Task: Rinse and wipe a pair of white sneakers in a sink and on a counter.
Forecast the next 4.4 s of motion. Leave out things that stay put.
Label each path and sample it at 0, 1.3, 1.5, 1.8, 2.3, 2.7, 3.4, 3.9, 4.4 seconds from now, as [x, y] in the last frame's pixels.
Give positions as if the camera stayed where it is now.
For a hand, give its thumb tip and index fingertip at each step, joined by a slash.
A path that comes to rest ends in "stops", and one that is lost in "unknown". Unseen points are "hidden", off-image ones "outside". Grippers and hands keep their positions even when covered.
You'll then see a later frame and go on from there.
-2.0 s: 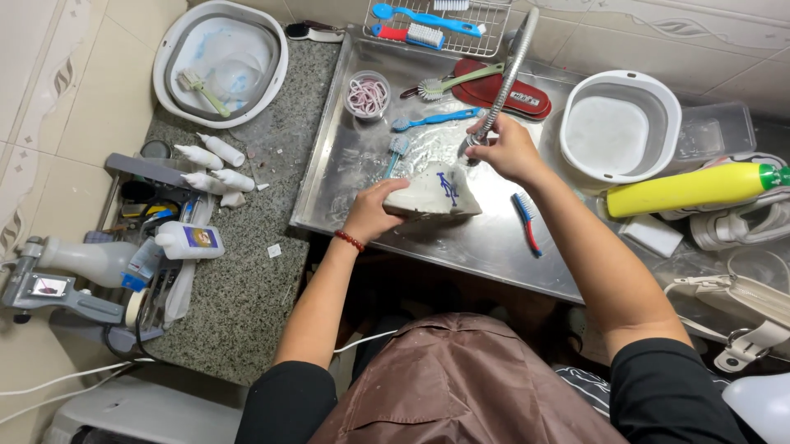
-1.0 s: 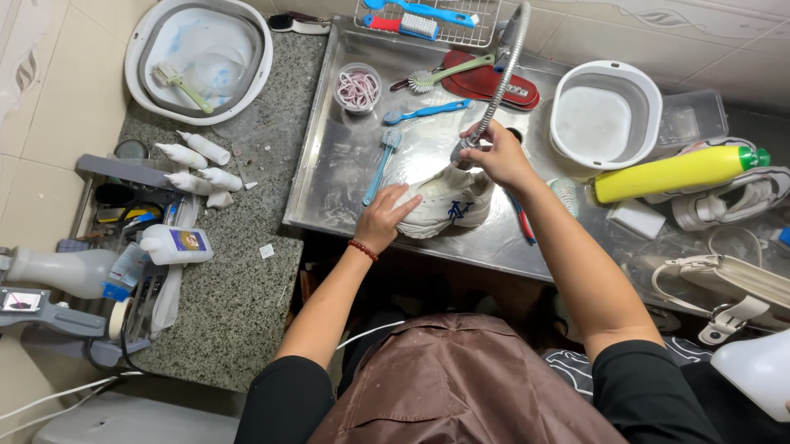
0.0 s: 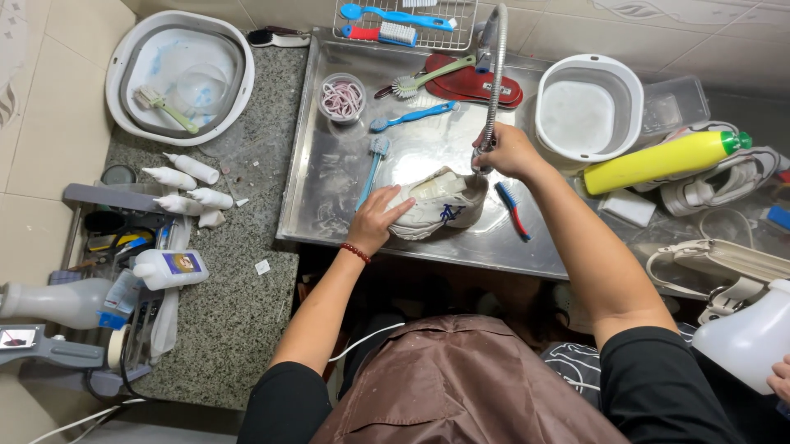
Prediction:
white sneaker with blue logo: [437, 203] [424, 190] [426, 196] [443, 196] [472, 197] [474, 198] [433, 200] [444, 203] [458, 201]
left hand: [381, 211]/[414, 199] [384, 189]/[405, 175] [381, 204]/[399, 185] [405, 211]/[401, 173] [433, 183]/[431, 175] [426, 171]/[430, 167] [426, 203]/[414, 186] [433, 217]/[421, 202] [429, 192]/[421, 177]
right hand: [472, 163]/[477, 145] [480, 176]/[462, 174] [483, 176]/[463, 174] [499, 173]/[488, 168] [523, 179]/[529, 167] [519, 182]/[524, 176] [463, 183]/[460, 182] [485, 169]/[475, 177] [508, 183]/[512, 179]

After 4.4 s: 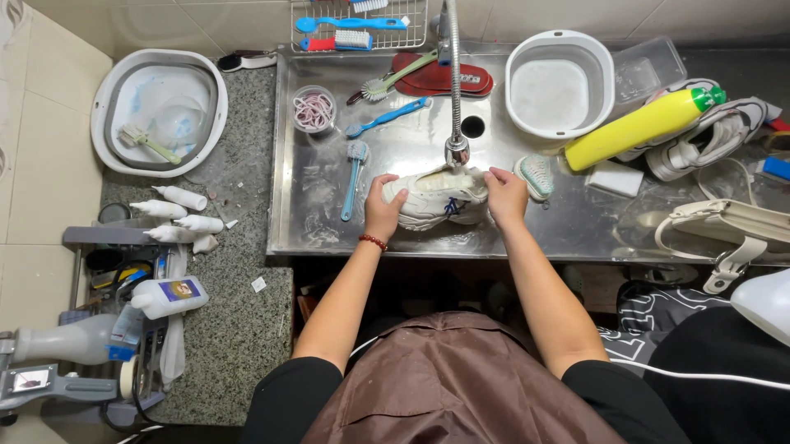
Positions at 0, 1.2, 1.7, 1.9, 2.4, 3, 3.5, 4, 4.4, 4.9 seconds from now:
white sneaker with blue logo: [438, 199] [397, 187] [380, 188] [388, 180] [399, 176] [391, 180] [389, 191] [395, 206] [387, 193] [402, 189]
flexible chrome faucet hose: [456, 84] [456, 84] [433, 73] [416, 59] [421, 57] [433, 69] [439, 76] [445, 84] stops
left hand: [407, 193]/[397, 179] [331, 183]/[350, 184] [335, 163]/[339, 163] [345, 150]/[356, 148] [365, 134]/[373, 129] [370, 157]/[359, 146] [377, 173]/[362, 156] [389, 234]/[377, 198] [385, 245]/[394, 219] [421, 244]/[432, 223]
right hand: [487, 174]/[491, 169] [456, 160]/[445, 167] [414, 149]/[422, 128] [385, 130]/[394, 109] [384, 126]/[395, 105] [401, 150]/[410, 128] [416, 161]/[422, 138] [456, 94]/[434, 64] [459, 102]/[467, 63] [447, 184]/[448, 180]

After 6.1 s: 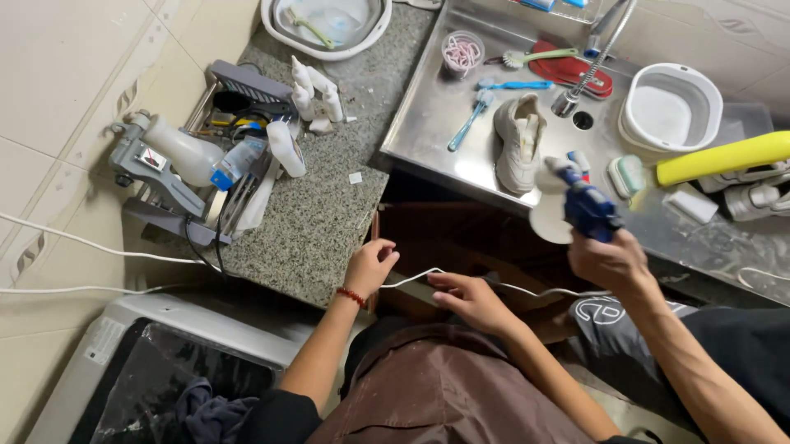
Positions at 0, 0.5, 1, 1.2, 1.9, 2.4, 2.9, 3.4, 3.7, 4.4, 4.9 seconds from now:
white sneaker with blue logo: [518, 143] [518, 143] [518, 143] [518, 143] [518, 143] [521, 141] [520, 136] [515, 113] [513, 126] [505, 125] [503, 115]
flexible chrome faucet hose: [599, 57] [599, 57] [599, 57] [599, 57] [599, 57] [599, 57] [599, 57] [599, 57] [599, 57] [599, 57] [615, 41]
mint green oval scrub brush: [627, 176] [627, 176] [627, 176] [627, 176] [627, 176] [627, 176] [627, 176] [627, 176] [623, 158] [624, 142] [624, 142]
left hand: [396, 250]/[392, 242] [315, 294]/[309, 300] [261, 337]/[268, 340] [254, 351]/[271, 368] [412, 220]/[400, 184] [505, 171]/[489, 148] [522, 182]/[499, 131] [499, 154]/[484, 115] [486, 126]/[473, 123] [479, 112]/[466, 112] [482, 120]/[471, 108]
right hand: [438, 289]/[433, 269] [382, 310]/[370, 302] [337, 224]/[351, 229] [331, 232]/[328, 236] [533, 162]/[524, 151] [524, 183]/[538, 160] [515, 193]/[509, 176] [558, 176]/[555, 174] [603, 162]/[624, 147] [564, 122]/[576, 107] [560, 110]/[574, 96]

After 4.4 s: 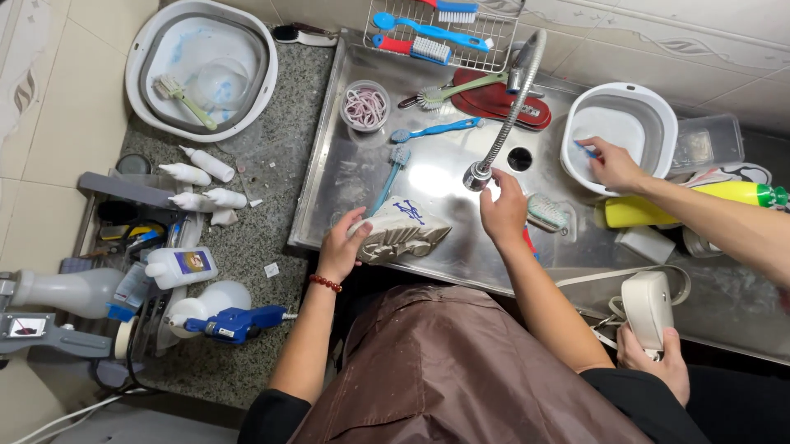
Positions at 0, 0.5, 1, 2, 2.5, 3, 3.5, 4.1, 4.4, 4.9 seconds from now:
white sneaker with blue logo: [401, 232] [395, 225] [375, 211] stops
flexible chrome faucet hose: [513, 113] [521, 107] [529, 102] stops
mint green oval scrub brush: [548, 215] [548, 215] [542, 212] [540, 95] [489, 183] [470, 185] [471, 182] [466, 181] [480, 174] [480, 176]
left hand: [370, 223]/[363, 208] [375, 230]/[365, 209] [360, 206]/[342, 197] [349, 201]/[347, 188] [349, 201]/[347, 187] [351, 203]/[347, 189] [352, 204]/[348, 190] [352, 206]/[347, 192] [351, 208]/[346, 195] [342, 204]/[347, 190]
right hand: [486, 187]/[497, 168] [479, 174]/[494, 154] [541, 209]/[547, 172] [539, 95]/[540, 88] [506, 165]/[498, 161] [482, 170]/[476, 173] [481, 171]/[483, 166] [471, 176]/[480, 168] [500, 175]/[495, 161] [480, 190]/[477, 172]

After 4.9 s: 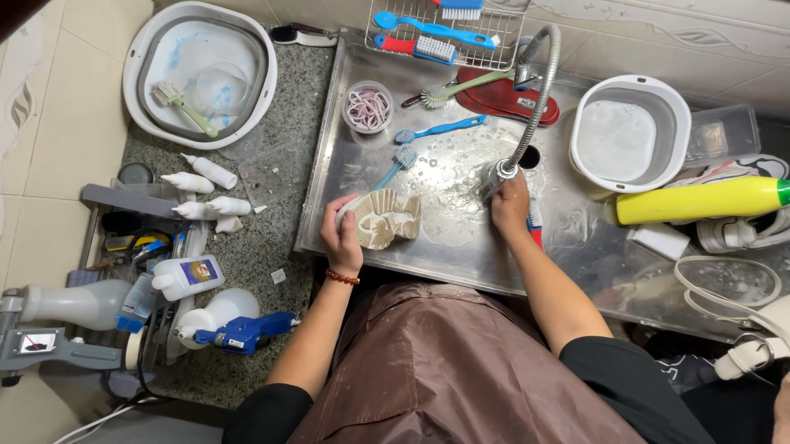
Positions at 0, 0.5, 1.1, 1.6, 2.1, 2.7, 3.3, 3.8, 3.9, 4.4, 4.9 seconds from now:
yellow bottle with green cap: [701, 201] [701, 201] [701, 201] [707, 199] [702, 188] [622, 213] [503, 235] [526, 238] [546, 237] [572, 249] [578, 248]
right hand: [488, 190]/[485, 172] [473, 188]/[486, 173] [527, 115]/[528, 80] [613, 202]/[663, 214] [694, 175]/[751, 184] [604, 212]/[642, 203] [502, 246]/[502, 212] [522, 257]/[525, 227] [536, 250]/[541, 217] [555, 268]/[556, 238] [568, 250]/[560, 235]

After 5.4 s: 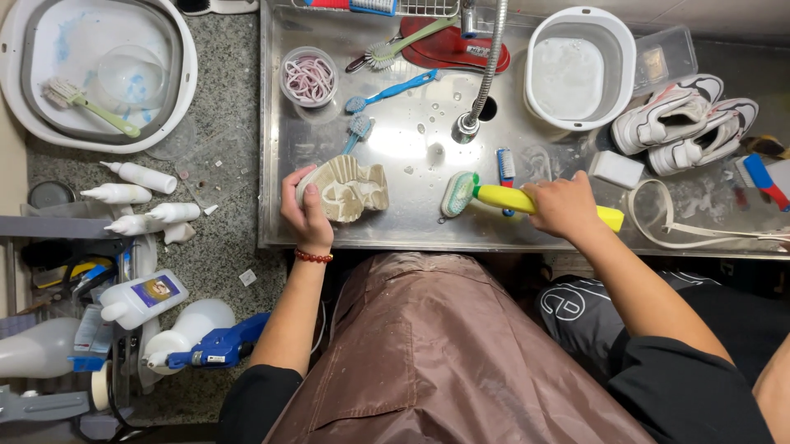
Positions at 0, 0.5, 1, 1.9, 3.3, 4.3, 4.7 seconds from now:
white sneaker with blue logo: [348, 189] [352, 188] [360, 188] [403, 192] [371, 173] [394, 180] [395, 191]
mint green oval scrub brush: [458, 194] [458, 194] [458, 194] [424, 170] [394, 180] [423, 171] [418, 193]
yellow bottle with green cap: [546, 205] [633, 147] [627, 137] stops
left hand: [309, 185]/[310, 168] [302, 188]/[315, 165] [315, 187]/[323, 167] [373, 176]/[385, 164] [349, 154]/[369, 149] [364, 167]/[381, 158] [365, 175]/[383, 161]
right hand: [538, 215]/[530, 190] [598, 148]/[634, 136] [556, 171]/[583, 165] [430, 169]/[434, 142] [388, 201]/[398, 165] [412, 187]/[421, 147] [408, 203]/[415, 160]

